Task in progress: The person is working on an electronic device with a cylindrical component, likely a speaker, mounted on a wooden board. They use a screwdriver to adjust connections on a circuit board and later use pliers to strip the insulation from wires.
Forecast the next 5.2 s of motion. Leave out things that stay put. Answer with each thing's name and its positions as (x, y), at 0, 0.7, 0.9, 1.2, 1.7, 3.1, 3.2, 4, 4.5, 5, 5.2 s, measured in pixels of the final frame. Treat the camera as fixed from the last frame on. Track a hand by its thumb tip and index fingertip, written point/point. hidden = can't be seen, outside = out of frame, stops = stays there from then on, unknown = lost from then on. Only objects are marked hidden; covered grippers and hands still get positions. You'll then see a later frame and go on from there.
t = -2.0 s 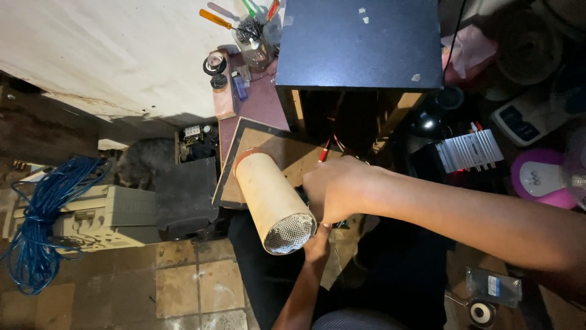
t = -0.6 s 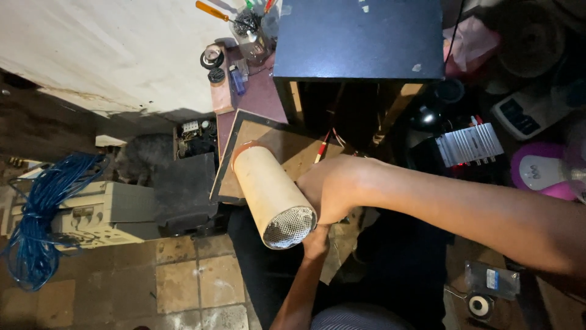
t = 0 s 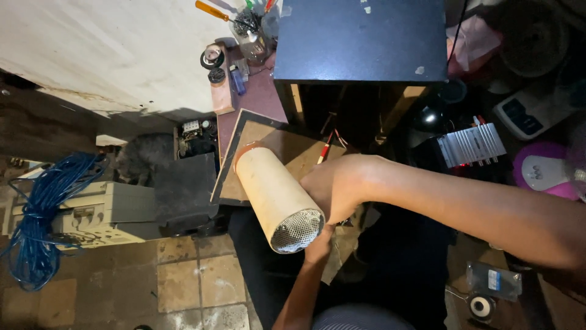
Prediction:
wooden speaker panel with cardboard tube and circuit board: (280, 172) (275, 175) (275, 176) (275, 177) (274, 180) (276, 187) (275, 186) (260, 186) (245, 187) stops
red and white wire with connector: (324, 152) (322, 152) (322, 152) (323, 152) (326, 147) hidden hidden (312, 168) (318, 158) stops
left hand: (333, 232)/(332, 216) (332, 229)/(334, 217) (329, 228)/(331, 219) (331, 230)/(329, 222) (336, 209)/(318, 203) (337, 209)/(292, 202) (341, 215)/(293, 202) (302, 230)/(279, 210) (267, 247)/(244, 196) (260, 259)/(256, 205) (260, 255)/(247, 198)
right hand: (315, 230)/(322, 212) (317, 240)/(324, 213) (313, 233)/(324, 213) (321, 235)/(327, 213) (314, 210)/(328, 204) (305, 189)/(324, 196) (305, 190)/(327, 197) (344, 199)/(325, 192) (353, 199)/(337, 179) (348, 209)/(333, 188) (349, 210)/(332, 190)

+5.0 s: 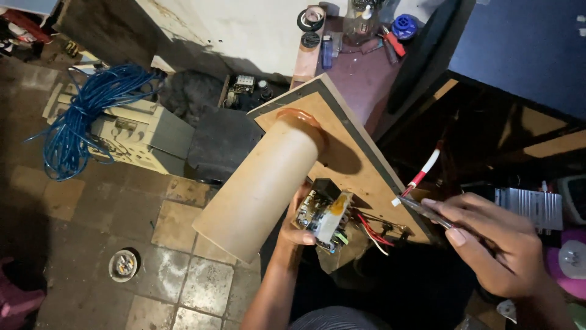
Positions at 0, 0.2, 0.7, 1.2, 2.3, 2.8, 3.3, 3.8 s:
red-handled pliers: (440, 220) (439, 221) (439, 222) (458, 223) (470, 226) (453, 225) (449, 228) (460, 218)
red and white wire with connector: (428, 165) (428, 164) (430, 162) (440, 164) (454, 160) (440, 161) (437, 163) (444, 159)
left hand: (314, 239)/(325, 184) (315, 235)/(317, 174) (314, 233)/(313, 176) (315, 234)/(320, 170) (312, 236)/(316, 179) (305, 230)/(311, 179) (314, 224)/(319, 174) (310, 229)/(314, 176)
right hand: (448, 229)/(435, 201) (449, 230)/(435, 203) (450, 231)/(436, 204) (477, 224)/(441, 218) (497, 222)/(449, 220) (472, 225)/(429, 224) (473, 228)/(430, 229) (486, 217)/(441, 213)

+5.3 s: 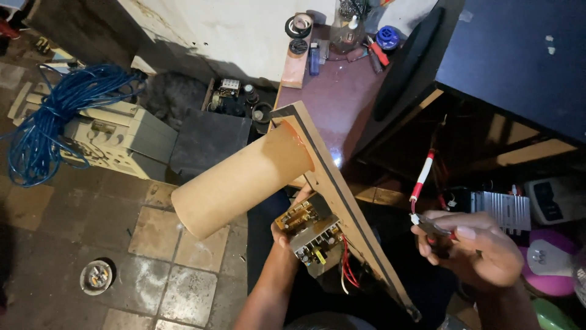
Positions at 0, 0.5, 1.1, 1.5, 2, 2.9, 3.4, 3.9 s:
wooden speaker panel with cardboard tube and circuit board: (317, 183) (318, 180) (320, 183) (322, 186) (323, 190) (326, 180) (314, 180) (335, 175)
red-handled pliers: (439, 234) (442, 232) (440, 238) (441, 237) (434, 233) (446, 231) (428, 233) (415, 231)
red and white wire with connector: (425, 172) (426, 170) (423, 173) (426, 174) (421, 173) (429, 170) (422, 178) (408, 180)
left hand: (286, 229)/(292, 188) (284, 230)/(290, 189) (290, 229)/(297, 189) (285, 232)/(292, 192) (282, 232)/(288, 192) (306, 246)/(310, 192) (324, 216)/(307, 173) (338, 208)/(306, 180)
right hand: (457, 232)/(418, 232) (458, 234)/(421, 227) (454, 243)/(426, 224) (457, 241)/(427, 228) (450, 239)/(421, 224) (464, 236)/(432, 222) (446, 247)/(425, 229) (423, 237)/(405, 228)

